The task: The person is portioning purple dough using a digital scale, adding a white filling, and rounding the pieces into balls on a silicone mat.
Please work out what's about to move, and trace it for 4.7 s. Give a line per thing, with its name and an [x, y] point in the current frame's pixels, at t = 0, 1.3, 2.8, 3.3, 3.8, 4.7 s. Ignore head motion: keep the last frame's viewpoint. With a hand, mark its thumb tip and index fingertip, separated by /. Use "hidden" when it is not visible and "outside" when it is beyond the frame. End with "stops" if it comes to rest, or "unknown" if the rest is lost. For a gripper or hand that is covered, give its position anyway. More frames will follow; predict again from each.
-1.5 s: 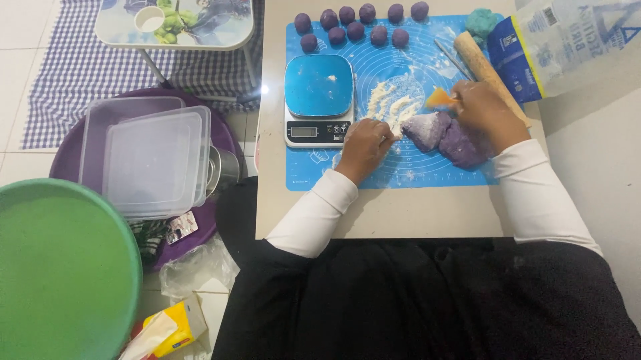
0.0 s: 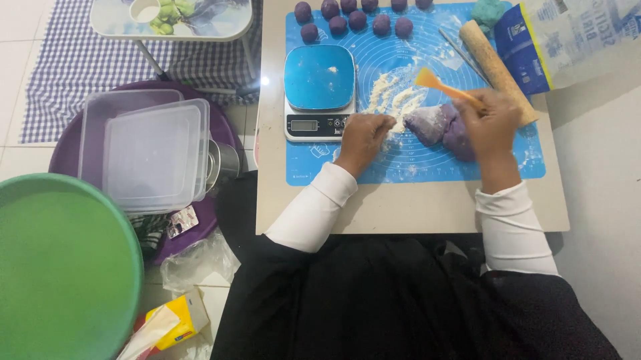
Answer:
orange plastic dough scraper: [447, 89] [447, 107] [439, 122] [436, 123] [449, 118] [462, 83]
left hand: [392, 122]/[390, 129] [425, 124]/[424, 113] [420, 141]/[418, 130] [425, 143]/[418, 126] [427, 147]/[417, 132] [408, 118]/[405, 112]
right hand: [455, 98]/[461, 95] [457, 85]/[463, 80] [451, 104]/[455, 102] [443, 105]/[448, 100] [462, 98]/[468, 95] [449, 92]/[455, 93]

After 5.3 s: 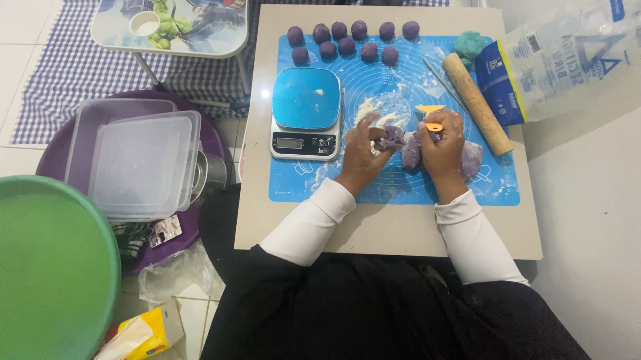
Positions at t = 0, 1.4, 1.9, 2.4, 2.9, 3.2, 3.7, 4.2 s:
orange plastic dough scraper: [432, 116] [445, 115] stops
small piece of purple dough: [393, 138] [374, 134] [368, 129] [371, 128] [369, 128] [372, 130] [363, 131] [372, 131]
left hand: [397, 145]/[382, 131] [377, 135]/[367, 109] [372, 133]/[372, 114] [367, 124]/[378, 129] [364, 131]/[374, 116] [374, 135]/[380, 118] [366, 127]/[369, 117] [375, 138]/[371, 108]
right hand: [423, 122]/[426, 121] [380, 138]/[376, 123] [374, 131]/[371, 124] [373, 131]/[374, 129] [367, 133]/[376, 127] [369, 132]/[374, 116] stops

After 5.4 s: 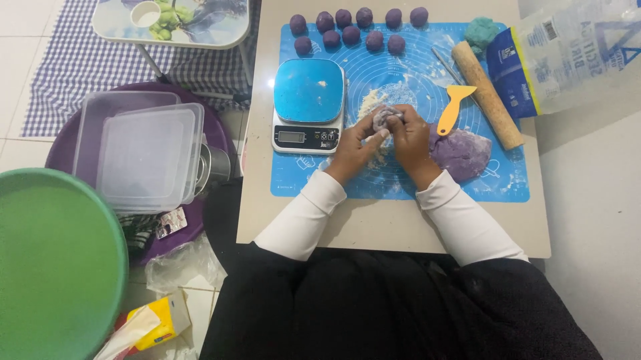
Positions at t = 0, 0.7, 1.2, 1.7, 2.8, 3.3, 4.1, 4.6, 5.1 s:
small piece of purple dough: [386, 119] [372, 123] [390, 121] [379, 124] [378, 128] [383, 125] [387, 128] [385, 125] [369, 125]
left hand: [384, 132]/[383, 106] [362, 126]/[376, 104] [375, 130]/[380, 102] [376, 127]/[386, 116] [376, 130]/[382, 121] [372, 132]/[381, 110] [382, 139]/[385, 120] [378, 127]/[383, 117] [359, 114]/[367, 123]
right hand: [389, 114]/[386, 110] [372, 130]/[378, 106] [388, 120]/[384, 108] [390, 130]/[373, 103] [375, 142]/[371, 113] [378, 128]/[374, 112] [389, 128]/[383, 115] [387, 129]/[389, 104] [367, 138]/[388, 99]

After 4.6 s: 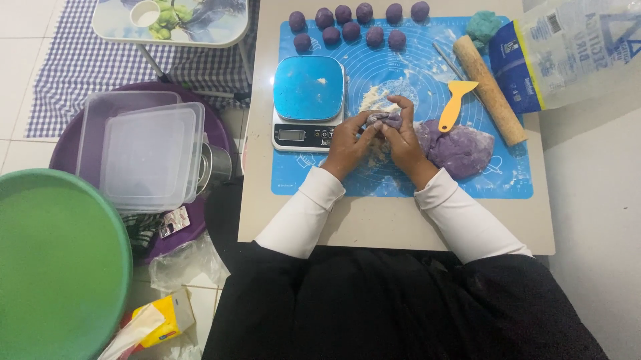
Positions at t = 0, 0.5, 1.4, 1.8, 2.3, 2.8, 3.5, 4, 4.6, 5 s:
small piece of purple dough: [385, 121] [369, 122] [385, 112] [377, 128] [384, 111] [378, 118] [384, 123] [375, 119] [387, 118] [369, 119]
left hand: [378, 123]/[383, 113] [359, 111]/[366, 119] [380, 136]/[366, 93] [359, 127]/[344, 84] [373, 121]/[368, 92] [377, 123]/[380, 109] [386, 133]/[387, 108] [368, 121]/[373, 111] [381, 126]/[379, 104] [364, 121]/[370, 106]
right hand: [387, 126]/[389, 100] [367, 135]/[388, 95] [373, 122]/[382, 98] [376, 132]/[373, 120] [392, 110]/[388, 103] [387, 117]/[381, 112] [388, 119]/[387, 114] [385, 123]/[388, 101] [388, 119]/[380, 115] [379, 124]/[368, 109]

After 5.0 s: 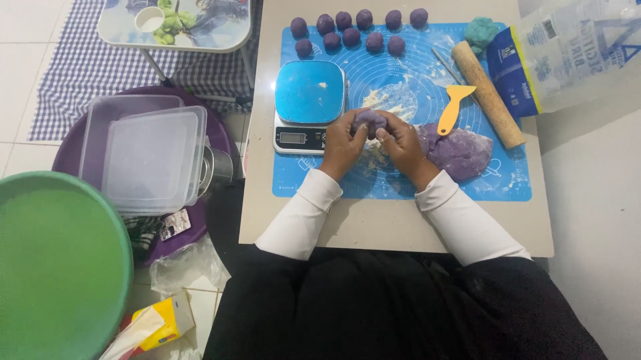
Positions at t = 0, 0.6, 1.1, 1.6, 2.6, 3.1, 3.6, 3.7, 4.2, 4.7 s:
small piece of purple dough: [370, 122] [390, 117] [372, 122] [389, 122] [375, 123] [343, 108] [354, 114] [359, 117] [366, 131] [383, 128]
left hand: [365, 124]/[371, 109] [381, 130]/[381, 107] [366, 126]/[375, 109] [388, 141]/[385, 108] [381, 131]/[377, 112] [341, 113]/[347, 95] [351, 120]/[353, 95] [355, 120]/[358, 97] [363, 116]/[378, 122] [378, 124]/[389, 113]
right hand: [380, 127]/[369, 112] [393, 119]/[384, 101] [375, 130]/[378, 102] [381, 124]/[380, 123] [372, 131]/[375, 106] [360, 147]/[360, 125] [370, 147]/[367, 146] [371, 138]/[368, 135] [370, 135]/[365, 122] [388, 120]/[384, 123]

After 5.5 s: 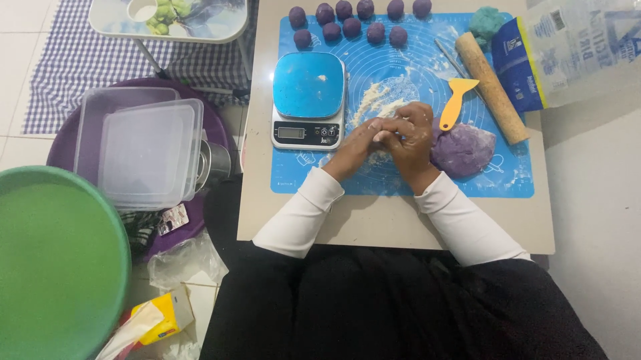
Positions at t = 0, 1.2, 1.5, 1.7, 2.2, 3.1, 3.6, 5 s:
orange plastic dough scraper: [455, 101] [455, 101] [455, 101] [455, 101] [455, 101] [455, 101] [455, 98] [418, 128]
small piece of purple dough: [387, 133] [300, 84] [295, 83] [291, 80] [290, 81] [290, 81] [293, 83] [393, 151]
left hand: [378, 119]/[391, 118] [306, 82]/[294, 63] [304, 86]/[292, 66] [295, 83]/[285, 67] [270, 79]/[264, 66] [248, 81]/[246, 68] [301, 86]/[291, 77] [393, 155]/[389, 149]
right hand: [374, 131]/[381, 127] [356, 140]/[362, 120] [360, 136]/[358, 126] [368, 133]/[360, 130] [366, 152]/[366, 154] [355, 148]/[369, 148] [432, 106]/[443, 92] [443, 116]/[430, 115]

